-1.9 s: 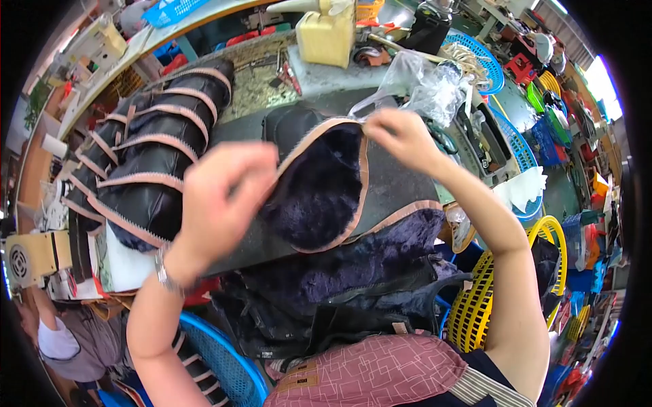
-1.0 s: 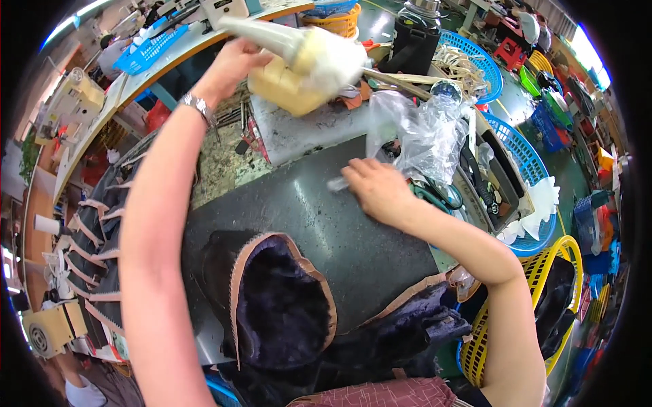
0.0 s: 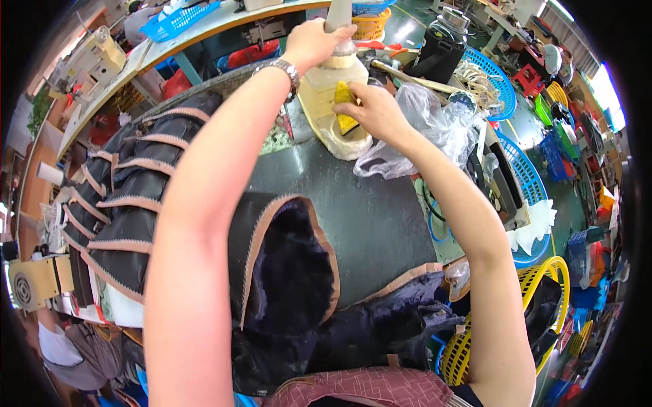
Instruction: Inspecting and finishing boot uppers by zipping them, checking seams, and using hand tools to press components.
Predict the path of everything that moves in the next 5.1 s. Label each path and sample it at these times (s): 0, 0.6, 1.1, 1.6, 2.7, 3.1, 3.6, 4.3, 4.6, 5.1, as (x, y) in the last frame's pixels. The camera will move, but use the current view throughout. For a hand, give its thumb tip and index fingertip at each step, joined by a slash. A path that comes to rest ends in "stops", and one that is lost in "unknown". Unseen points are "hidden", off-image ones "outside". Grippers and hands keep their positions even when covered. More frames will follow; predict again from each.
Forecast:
black fur-lined boot upper: (283, 263) (265, 249) (270, 250) (276, 240) (277, 227) (269, 245) (270, 240) (278, 244) (186, 338) (134, 284)
nested stack of black boot uppers: (148, 193) (148, 193) (148, 193) (148, 193) (148, 193) (148, 193) (148, 193) (148, 193) (148, 193) (152, 209)
pale yellow glue pot: (331, 107) (317, 141) stops
yellow glue brush: (345, 107) (402, 145) (384, 260) (293, 356) (274, 322) (362, 233) (346, 142) stops
left hand: (358, 31)/(329, 31) (265, 323)/(291, 297) (268, 318)/(288, 293) (271, 277)/(265, 275) (292, 262)/(286, 278) (286, 286)/(286, 283) (289, 327)/(310, 300) (254, 236)/(237, 199) (127, 311)/(127, 290) (125, 270)/(123, 254)
right hand: (337, 108)/(347, 96) (419, 130)/(411, 134) (422, 255)/(390, 248) (311, 359)/(286, 359) (296, 321)/(274, 319) (373, 223)/(361, 219) (331, 183)/(331, 151) (332, 314)/(295, 311) (348, 252)/(334, 236) (229, 114)/(227, 83)

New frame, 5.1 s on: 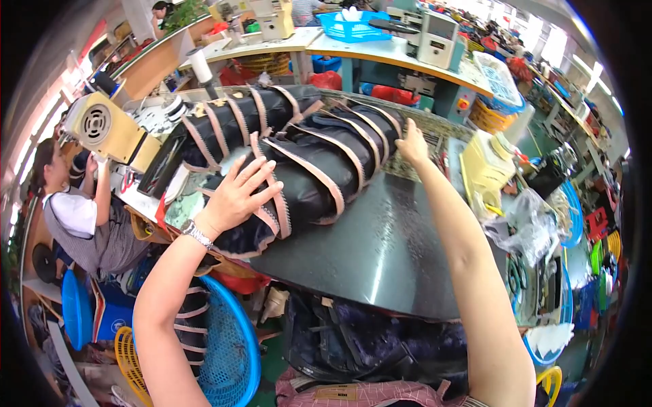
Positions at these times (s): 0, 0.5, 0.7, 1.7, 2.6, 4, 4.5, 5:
black fur-lined boot upper: (250, 214) (238, 215) (284, 246) (198, 399) hidden hidden hidden hidden
nested stack of black boot uppers: (321, 168) (321, 170) (339, 185) (212, 347) (240, 319) stops
grey cone-shaped glue pot cap: (512, 134) (512, 134) (512, 134) (512, 134) (512, 134) (512, 134) (528, 204) (498, 178)
black fur-lined boot upper: hidden hidden hidden hidden (422, 350) (432, 278) (433, 273) (428, 275)
left hand: (262, 196)/(281, 182) (269, 179)/(287, 179) (334, 197)/(350, 203) (198, 389)/(202, 396) (351, 353)/(387, 343) (431, 283)/(452, 250) (435, 283)/(456, 252) (442, 275)/(434, 273)
right hand: (403, 141)/(412, 118) (406, 141)/(406, 117) (406, 138)/(404, 122) (254, 337)/(242, 323) (470, 403)/(462, 376) (516, 153)/(518, 145) (516, 206)/(519, 186) (506, 190)/(505, 187)

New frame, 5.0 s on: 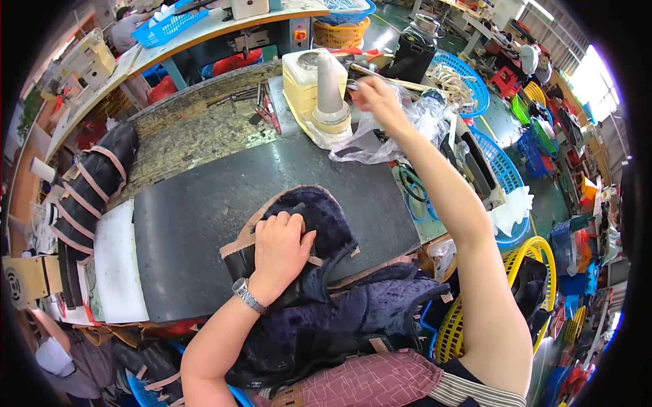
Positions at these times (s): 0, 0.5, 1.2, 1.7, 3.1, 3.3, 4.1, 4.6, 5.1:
clear plastic bag of zipper sliders: (399, 130) (414, 119) (400, 129) stops
black fur-lined boot upper: (295, 242) (298, 242) (299, 243) (293, 255) (291, 263) (289, 257) (296, 261) (286, 268) (275, 295)
small black zipper slider: hidden hidden hidden (362, 184) (306, 228) (316, 226) hidden hidden (274, 249)
left hand: (314, 233)/(301, 236) (314, 234)/(304, 227) (309, 232)/(306, 208) (299, 234)/(291, 232) (303, 229)/(302, 226) (311, 230)/(310, 222) (328, 241)/(327, 238) (290, 218)/(293, 213) (267, 239)/(273, 234)
right hand: (354, 98)/(354, 95) (392, 143)/(383, 123) (371, 176)/(362, 160) (365, 193)/(364, 178) (312, 232)/(297, 189) (337, 245)/(334, 226) (365, 297)/(370, 292) (329, 240)/(332, 234) (311, 251)/(301, 213)

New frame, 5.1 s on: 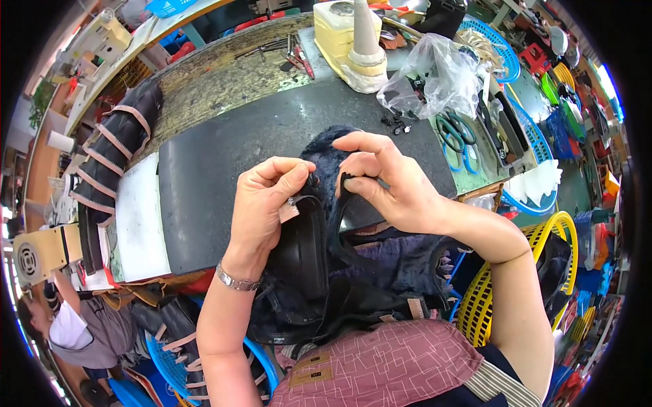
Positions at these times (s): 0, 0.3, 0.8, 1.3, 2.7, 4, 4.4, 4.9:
black fur-lined boot upper: (311, 229) (320, 241) (320, 242) (328, 233) (321, 215) (300, 234) (299, 272) (277, 144)
small black zipper slider: (311, 180) (322, 194) (327, 200) (341, 197) hidden (296, 176) (295, 201) hidden
left hand: (303, 168)/(309, 164) (312, 179)/(314, 175) (321, 184)/(319, 187) (337, 184)/(334, 187) (309, 159)/(307, 167) (213, 320)/(197, 306) (286, 224)/(270, 187) (218, 196)/(199, 165)
right hand: (350, 180)/(342, 137) (341, 197)/(319, 144) (343, 195)/(323, 151) (358, 208)/(350, 189) (317, 180)/(322, 168) (311, 199)/(263, 113) (323, 213)/(269, 140) (303, 64)/(301, 47)

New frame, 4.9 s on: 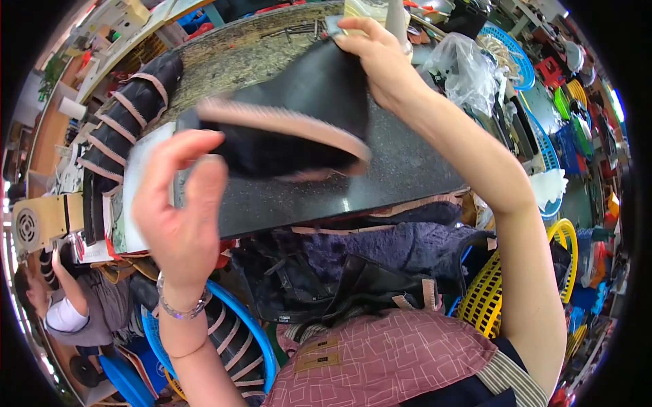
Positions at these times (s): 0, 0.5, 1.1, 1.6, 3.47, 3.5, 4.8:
black fur-lined boot upper: (295, 117) (214, 69) (237, 64) stops
black fur-lined boot upper: (367, 254) (367, 254) (441, 183) (342, 142) (329, 193) stops
left hand: (240, 156)/(219, 125) (219, 50)/(211, 60) (301, 256)/(317, 232) (228, 215)/(226, 197) (355, 163)/(351, 150) (355, 163)/(352, 154) (376, 188)/(377, 180)
right hand: (329, 39)/(327, 25) (449, 255)/(403, 219) (530, 143)/(505, 133) (434, 111)/(411, 106) (370, 139)/(369, 135) (368, 140)/(366, 136) (393, 203)/(397, 199)

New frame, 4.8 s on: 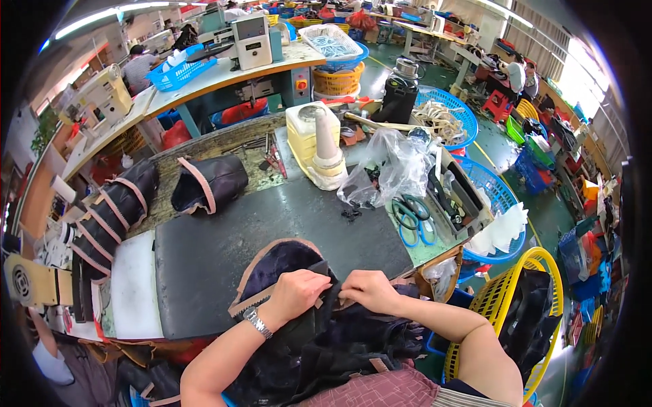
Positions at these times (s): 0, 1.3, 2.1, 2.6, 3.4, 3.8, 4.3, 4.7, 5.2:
black fur-lined boot upper: (290, 295) (293, 321) (294, 319) (293, 319) (273, 284) (268, 284) (250, 286) (248, 282) (245, 279)
left hand: (326, 290)/(326, 283) (287, 270)/(294, 268) (294, 281)/(294, 284) (294, 280)/(296, 281) (252, 239)/(250, 244) (238, 316)/(230, 297) (236, 326)/(232, 309) (220, 325)/(225, 313) (215, 337)/(220, 308)
right hand: (343, 299)/(347, 295) (314, 296)/(304, 260) (310, 296)/(302, 264) (313, 306)/(303, 296) (316, 329)/(304, 324) (299, 265)/(304, 219) (281, 304)/(271, 297) (274, 266)/(272, 230) (249, 241)/(245, 235)

